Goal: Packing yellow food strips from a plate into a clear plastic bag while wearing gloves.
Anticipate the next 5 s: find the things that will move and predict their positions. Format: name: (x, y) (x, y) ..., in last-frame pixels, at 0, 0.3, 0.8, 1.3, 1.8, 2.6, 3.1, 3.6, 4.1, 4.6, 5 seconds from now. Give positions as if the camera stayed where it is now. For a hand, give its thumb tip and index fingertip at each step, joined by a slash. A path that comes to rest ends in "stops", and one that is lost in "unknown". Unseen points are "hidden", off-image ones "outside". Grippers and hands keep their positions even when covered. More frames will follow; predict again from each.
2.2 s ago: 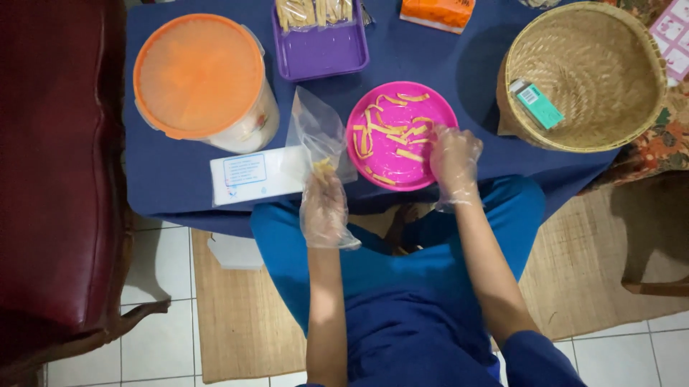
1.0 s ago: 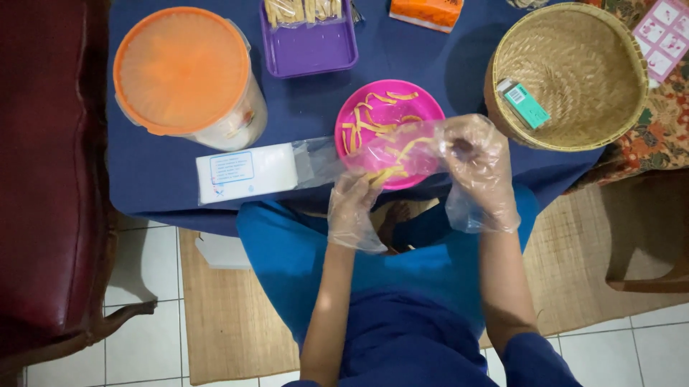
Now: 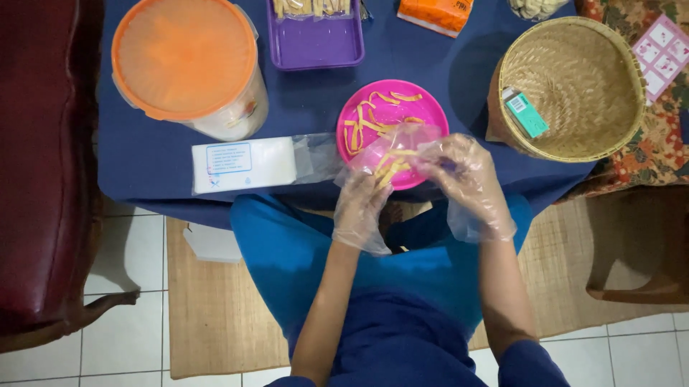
clear plastic bag with yellow strips: (396, 157) (396, 160) (401, 162) (398, 166) (403, 168) (403, 175) (402, 173) (395, 174) stops
curved yellow food strip: (392, 155) (389, 159) (392, 164) (386, 164) (392, 171) (394, 181) (393, 183) (387, 184) stops
left hand: (374, 184)/(369, 174) (360, 172)/(364, 166) (376, 178)/(375, 173) (377, 178)/(372, 171) (386, 185)/(378, 177) (387, 183)/(381, 179) (384, 183)/(379, 175) (378, 181)/(374, 174) (378, 176)/(375, 173) stops
right hand: (415, 171)/(420, 159) (433, 167)/(436, 164) (439, 155)/(447, 152) (437, 166)/(442, 167) (427, 195)/(434, 176) (407, 194)/(415, 187) (417, 182)/(424, 179) (412, 187)/(419, 178) (410, 186)/(416, 179) (403, 182)/(409, 176) (412, 182)/(416, 176)

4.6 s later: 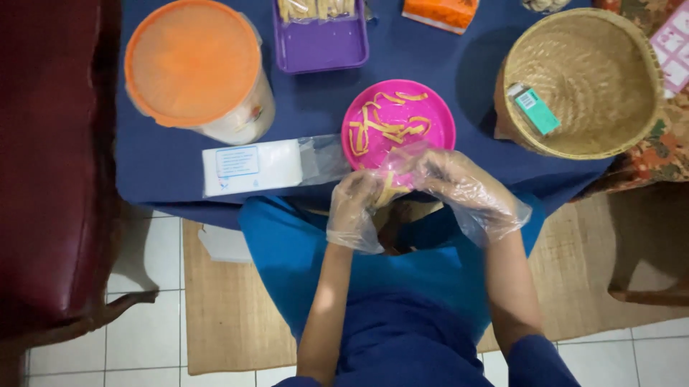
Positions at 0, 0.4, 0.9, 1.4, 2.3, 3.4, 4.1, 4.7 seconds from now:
right hand: (405, 184)/(412, 177) (415, 183)/(420, 177) (419, 183)/(422, 176) (418, 183)/(419, 178) (424, 183)/(423, 179) (423, 181)/(422, 180) (430, 179)/(429, 181) (429, 179)/(430, 179)

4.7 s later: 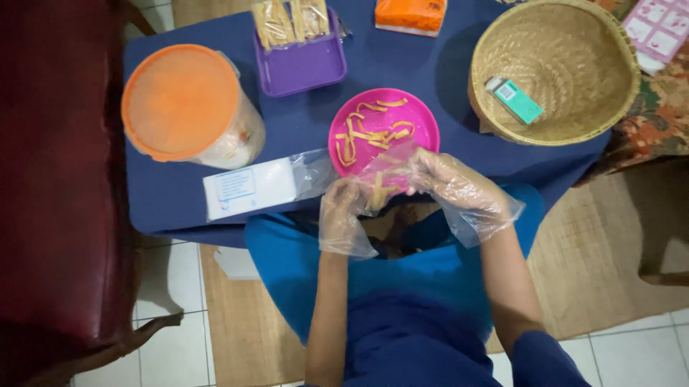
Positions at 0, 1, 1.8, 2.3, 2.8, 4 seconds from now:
right hand: (411, 181)/(412, 181) (409, 181)/(411, 182) (407, 181)/(406, 181) (407, 181)/(408, 182) (403, 180)/(405, 179) (391, 175)/(394, 177)

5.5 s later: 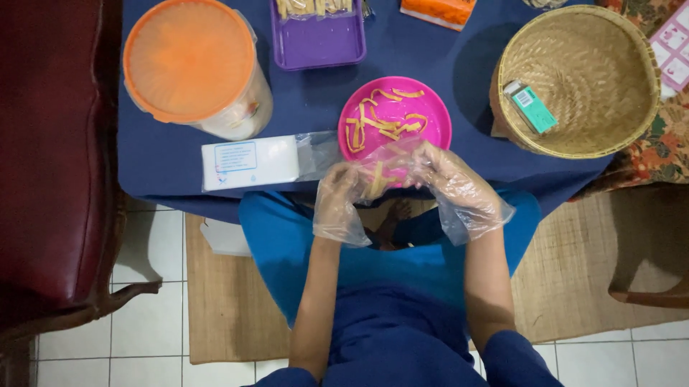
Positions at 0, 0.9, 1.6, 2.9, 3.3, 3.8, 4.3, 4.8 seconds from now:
clear plastic bag with yellow strips: (385, 168) (392, 166) (387, 154) (356, 143) (374, 146) (382, 161) stops
curved yellow food strip: (378, 175) (383, 173) (373, 163) (337, 156) (351, 160) (364, 169) (364, 171) (357, 170)
short yellow food strip: (398, 149) hidden hidden (404, 148) (442, 120) (392, 162) (382, 160) (376, 157)
left hand: (355, 167)/(352, 167) (375, 186)/(362, 170) (363, 172)/(359, 155) (323, 170)/(322, 166) (336, 170)/(333, 167) (366, 177)/(357, 161) (369, 174)/(366, 161) (343, 174)/(356, 157)
right hand: (409, 171)/(410, 171) (414, 157)/(416, 164) (404, 155)/(413, 150) (405, 152)/(407, 151) (459, 117)/(469, 108) (411, 157)/(414, 143) (404, 154)/(405, 153) (404, 152)/(406, 149)

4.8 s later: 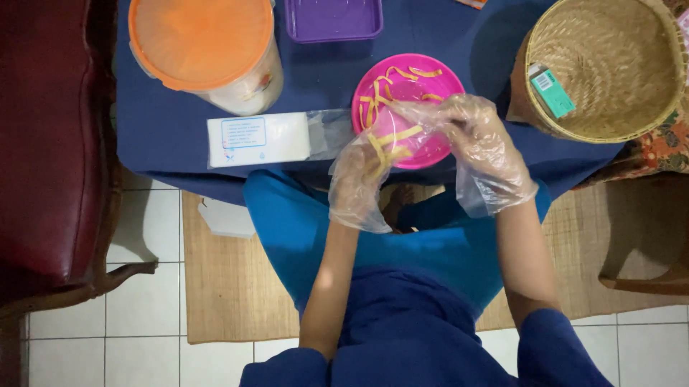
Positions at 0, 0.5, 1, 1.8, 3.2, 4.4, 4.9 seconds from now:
clear plastic bag with yellow strips: (401, 137) (397, 143) (405, 158) (406, 146) (405, 132) (380, 133) (341, 119)
short yellow food strip: (401, 134) (395, 137) (401, 147) (399, 155) (398, 142) (365, 147) (343, 145)
left hand: (360, 152)/(374, 135) (398, 171)/(387, 150) (386, 161)/(383, 144) (394, 158)/(387, 150) (356, 162)/(379, 145) (352, 149)/(351, 147) (332, 149)/(335, 138)
right hand: (429, 129)/(430, 127) (428, 137)/(408, 130) (442, 141)/(419, 137) (411, 149)/(425, 148) (433, 123)/(457, 126) (448, 102)/(473, 95) (404, 113)/(405, 104)

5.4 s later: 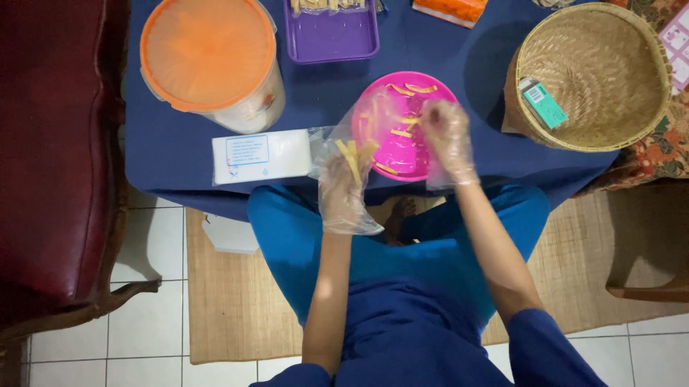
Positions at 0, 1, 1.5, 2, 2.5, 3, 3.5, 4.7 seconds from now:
clear plastic bag with yellow strips: (360, 134) (398, 151) (393, 154) (393, 157) (397, 159) (396, 166) stops
straight yellow food strip: (407, 120) (414, 138) (396, 151) (388, 153) (399, 152) (398, 160) (395, 158) (394, 168)
left hand: (350, 160)/(345, 149) (381, 168)/(376, 142) (380, 165)/(372, 145) (377, 162)/(378, 142) (366, 167)/(372, 159) (384, 164)/(382, 160) (380, 163)/(381, 157) (385, 163)/(386, 160)
right hand: (420, 119)/(422, 116) (450, 127)/(449, 131) (423, 152)/(427, 149) (418, 137)/(417, 130) (417, 146)/(426, 139) (405, 155)/(416, 146) (408, 164)/(416, 143) (403, 163)/(425, 161)

